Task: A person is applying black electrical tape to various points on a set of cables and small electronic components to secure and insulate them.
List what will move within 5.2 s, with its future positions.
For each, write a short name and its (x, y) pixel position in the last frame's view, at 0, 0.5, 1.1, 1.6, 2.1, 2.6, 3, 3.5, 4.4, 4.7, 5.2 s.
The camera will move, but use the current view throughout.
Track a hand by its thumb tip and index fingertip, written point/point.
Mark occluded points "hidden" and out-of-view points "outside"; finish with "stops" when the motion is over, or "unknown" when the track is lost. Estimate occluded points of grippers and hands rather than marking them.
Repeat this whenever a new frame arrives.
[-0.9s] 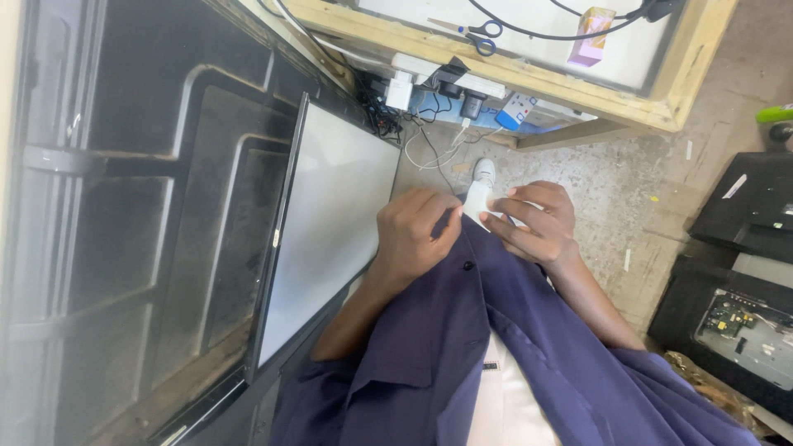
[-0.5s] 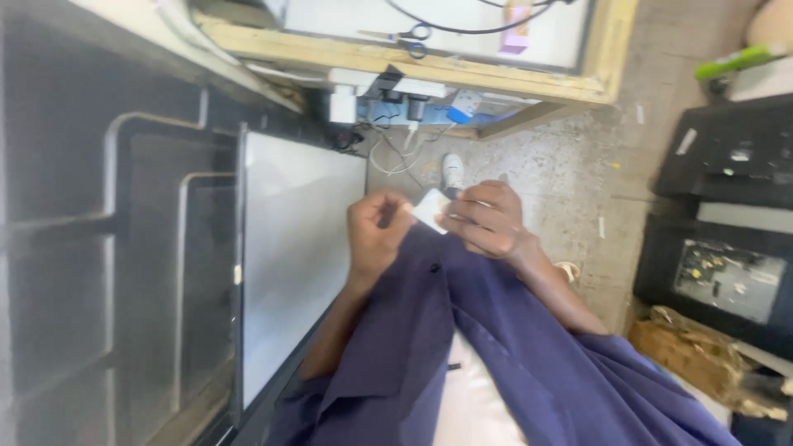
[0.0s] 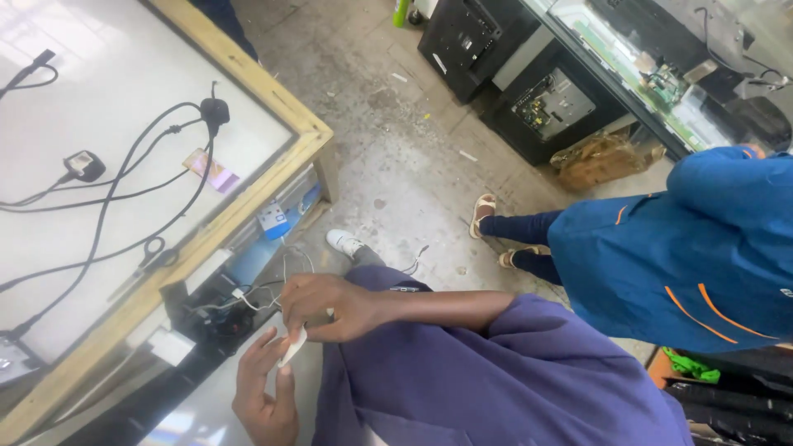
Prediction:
small black tape patch with white backing: (292, 346) (299, 341) (293, 328) (286, 325) (280, 326) (281, 331) (287, 328) (276, 340) (290, 350) (285, 351) (264, 373)
left hand: (283, 364)/(286, 344) (287, 362)/(289, 354) (280, 350)/(276, 347) (269, 336)/(264, 332) (261, 336)/(264, 340) (274, 336)/(266, 323) (277, 338)/(275, 338) (263, 356)/(260, 351) (301, 348)/(282, 330) (298, 350)/(310, 351) (276, 370)/(283, 357)
right hand: (294, 334)/(297, 341) (299, 341)/(299, 334) (303, 329)/(304, 319) (290, 321)/(290, 315) (289, 322)/(287, 316) (287, 326)/(286, 320) (296, 328)/(294, 315) (280, 332)/(280, 323) (292, 340)/(285, 342) (285, 339)/(278, 339) (268, 243)/(260, 224)

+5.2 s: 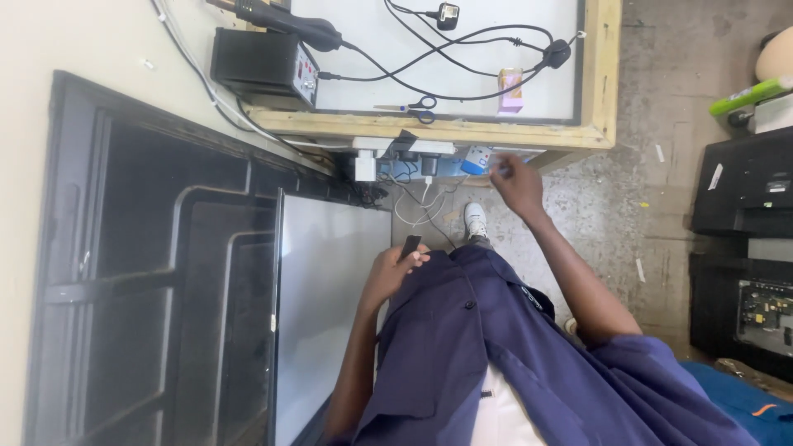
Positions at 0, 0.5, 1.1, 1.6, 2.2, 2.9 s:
small black tape patch with white backing: (410, 247) (405, 253) (424, 221) (432, 203) (467, 133) (435, 198)
small pink and orange box: (511, 90) (516, 93) (560, 104) stops
left hand: (421, 254)/(426, 250) (415, 257)/(422, 250) (434, 224)/(442, 221) (444, 199)/(453, 209) (420, 203)/(422, 195) (435, 197)/(431, 191)
right hand: (492, 173)/(499, 156) (507, 112)/(531, 100) (543, 126)/(582, 101) (435, 202)/(433, 201) (475, 132)/(473, 139) (443, 198)/(438, 196)

